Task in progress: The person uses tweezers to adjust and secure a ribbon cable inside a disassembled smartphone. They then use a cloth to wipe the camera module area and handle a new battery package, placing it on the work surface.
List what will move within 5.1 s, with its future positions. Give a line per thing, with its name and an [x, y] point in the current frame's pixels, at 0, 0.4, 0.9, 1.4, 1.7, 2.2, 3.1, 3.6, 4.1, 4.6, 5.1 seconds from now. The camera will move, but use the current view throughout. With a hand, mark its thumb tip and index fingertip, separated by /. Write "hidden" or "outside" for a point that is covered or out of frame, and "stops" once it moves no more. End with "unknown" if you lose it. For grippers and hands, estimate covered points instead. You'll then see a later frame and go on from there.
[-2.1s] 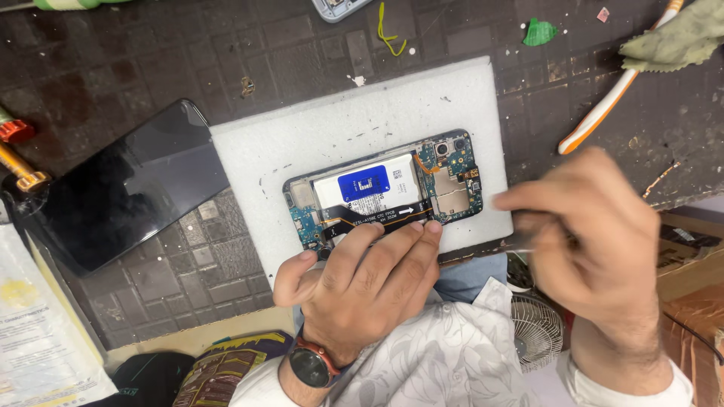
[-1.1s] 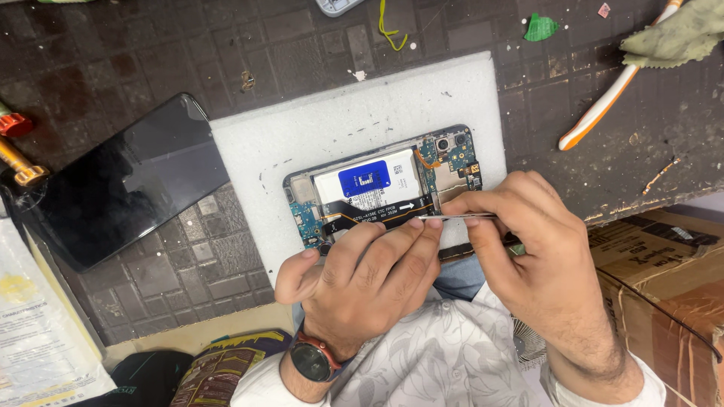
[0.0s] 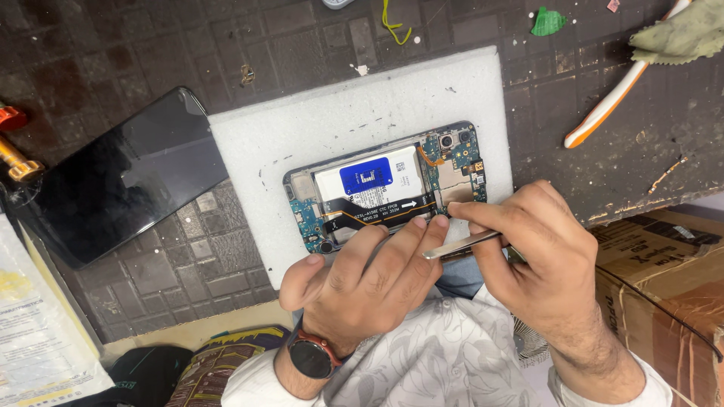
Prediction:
metal tweezers: [467, 243] [455, 250] [444, 225] [441, 224] [440, 219] [445, 216] [445, 200] [448, 199] [443, 192] [446, 186] [456, 185]
left hand: [425, 251]/[432, 222] [425, 249]/[429, 222] [396, 236]/[407, 200] [390, 229]/[402, 196] [396, 232]/[405, 200] [405, 233]/[414, 212] [413, 224]/[412, 199] [425, 217]/[418, 189] [419, 223]/[415, 190] [422, 224]/[416, 191] [416, 222]/[412, 192]
right hand: [483, 224]/[465, 202] [476, 225]/[454, 206] [461, 207]/[434, 185] [455, 205]/[431, 182] [457, 208]/[431, 185] [456, 204]/[437, 189] [454, 196]/[439, 179] [466, 187]/[446, 170] [456, 186]/[438, 172] [457, 184]/[442, 172] [469, 186]/[455, 173]

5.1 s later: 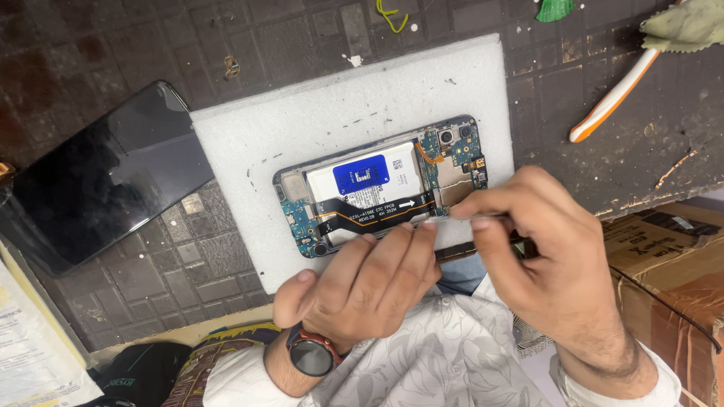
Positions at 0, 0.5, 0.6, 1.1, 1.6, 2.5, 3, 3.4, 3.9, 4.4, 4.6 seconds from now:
metal tweezers: [475, 216] [610, 220] [601, 224] [589, 228] [590, 220] [488, 236] [516, 231] [531, 239] [490, 273] [475, 268] [474, 271]
left hand: [426, 258]/[423, 223] [426, 260]/[424, 221] [428, 258]/[424, 219] [428, 258]/[425, 221] [441, 232]/[435, 213] [442, 228]/[440, 215] [437, 229]/[438, 219] [444, 232]/[438, 221] [445, 227]/[441, 217] [444, 226]/[441, 219] [453, 225]/[448, 221]
right hand: [491, 216]/[474, 201] [538, 213]/[553, 207] [528, 215]/[546, 202] [516, 214]/[527, 210] [524, 212]/[537, 207] [477, 216]/[477, 205] [472, 210]/[485, 185] [487, 203]/[491, 191] [476, 215]/[469, 204] [484, 229]/[461, 201] [494, 236]/[469, 206]

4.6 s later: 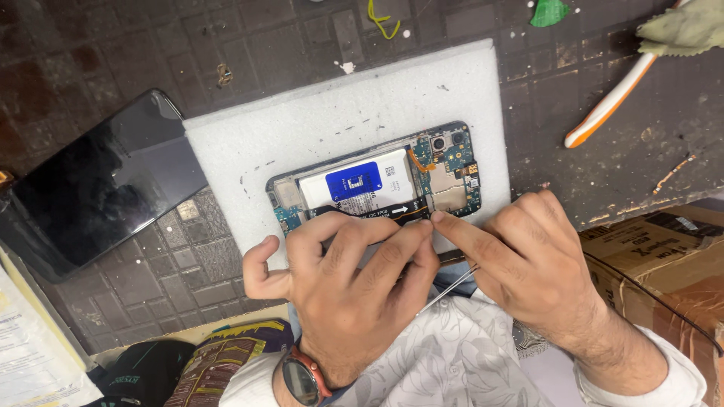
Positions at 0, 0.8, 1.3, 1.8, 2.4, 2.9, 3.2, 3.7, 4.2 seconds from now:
metal tweezers: [451, 287] [442, 273] [490, 175] [469, 168] [464, 183] [480, 201] [575, 196] [565, 198] [561, 194]
right hand: [474, 250]/[446, 220] [475, 225]/[441, 212] [470, 206]/[475, 178] [447, 209]/[459, 185] [452, 213]/[459, 184] [478, 210]/[466, 191] [526, 197]/[523, 187] [473, 215]/[488, 213] [476, 215]/[496, 218]

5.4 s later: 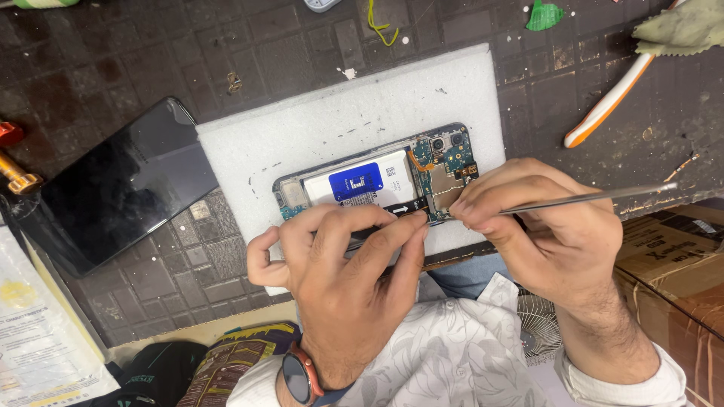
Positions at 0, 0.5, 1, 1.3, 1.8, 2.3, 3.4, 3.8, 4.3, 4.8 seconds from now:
metal tweezers: [560, 201] [560, 210] [544, 218] [539, 217] [537, 227] [528, 250] [515, 256] [488, 251] [479, 249] [481, 252]
left hand: [422, 232]/[416, 225] [424, 232]/[419, 222] [414, 240]/[409, 229] [383, 255]/[398, 231] [386, 252]/[398, 232] [388, 254]/[395, 238] [371, 262]/[366, 254] [349, 262]/[346, 258] [347, 266]/[344, 258] [351, 259]/[349, 254]
right hand: [470, 211]/[472, 205] [468, 214]/[473, 207] [458, 220]/[481, 220] [457, 220]/[486, 243] [454, 226]/[463, 219] [442, 231]/[457, 226] [439, 243]/[444, 225] [415, 250]/[421, 236] [405, 246]/[411, 233] [407, 244]/[410, 231]

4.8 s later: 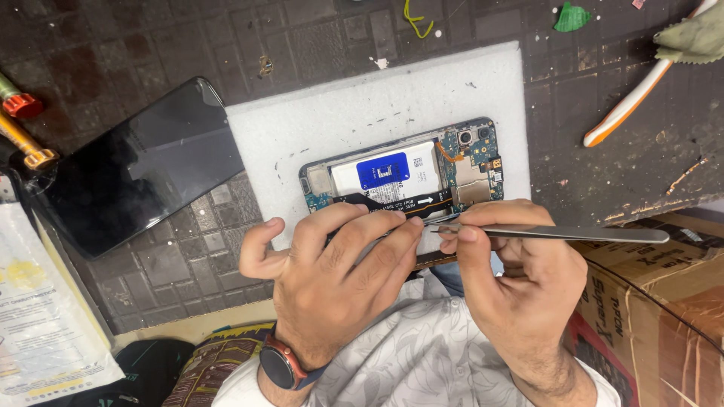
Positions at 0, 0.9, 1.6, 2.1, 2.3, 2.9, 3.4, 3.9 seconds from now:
metal tweezers: [552, 233] [544, 235] [545, 234] [541, 224] [543, 226] [607, 226] [606, 215] [599, 206]
left hand: [412, 239]/[413, 232] [410, 239]/[410, 229] [404, 235]/[404, 234] [415, 229]/[398, 225] [414, 226]/[397, 219] [408, 218]/[406, 214] [426, 219]/[416, 211] [426, 214]/[413, 208]
right hand: [468, 226]/[475, 213] [455, 228]/[461, 218] [457, 229]/[460, 216] [461, 220]/[467, 209] [466, 222]/[473, 211] [553, 218]/[534, 204] [539, 206]/[549, 195] [535, 199]/[545, 194]

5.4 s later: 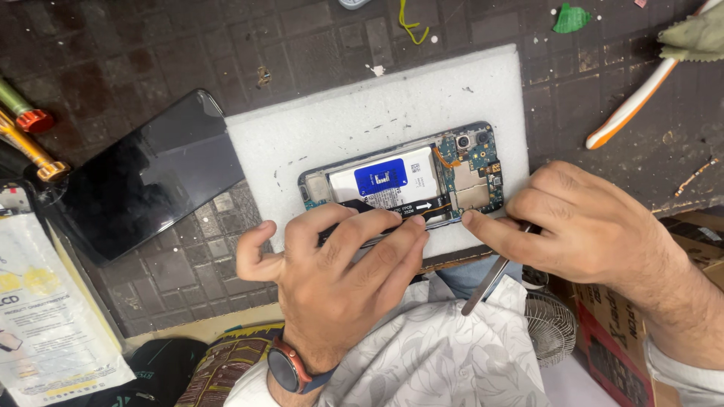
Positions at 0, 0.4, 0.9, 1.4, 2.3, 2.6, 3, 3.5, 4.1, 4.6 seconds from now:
metal tweezers: [493, 275] [491, 269] [503, 260] [492, 266] [612, 218] [584, 210] [584, 215] [579, 213] [569, 218] [565, 244]
left hand: [421, 234]/[412, 237] [418, 235]/[411, 239] [427, 232]/[419, 234] [425, 236]/[418, 235] [416, 247]/[425, 238] [409, 240]/[429, 226] [418, 238]/[435, 222] [417, 236]/[435, 220] [415, 235]/[431, 217] [414, 232]/[430, 212]
right hand: [502, 235]/[472, 219] [505, 221]/[468, 221] [508, 215]/[475, 215] [511, 214]/[472, 218] [559, 215]/[556, 207] [516, 209]/[525, 203] [508, 207]/[523, 195] [507, 205]/[519, 201] [500, 202]/[512, 202] [496, 205]/[508, 200]

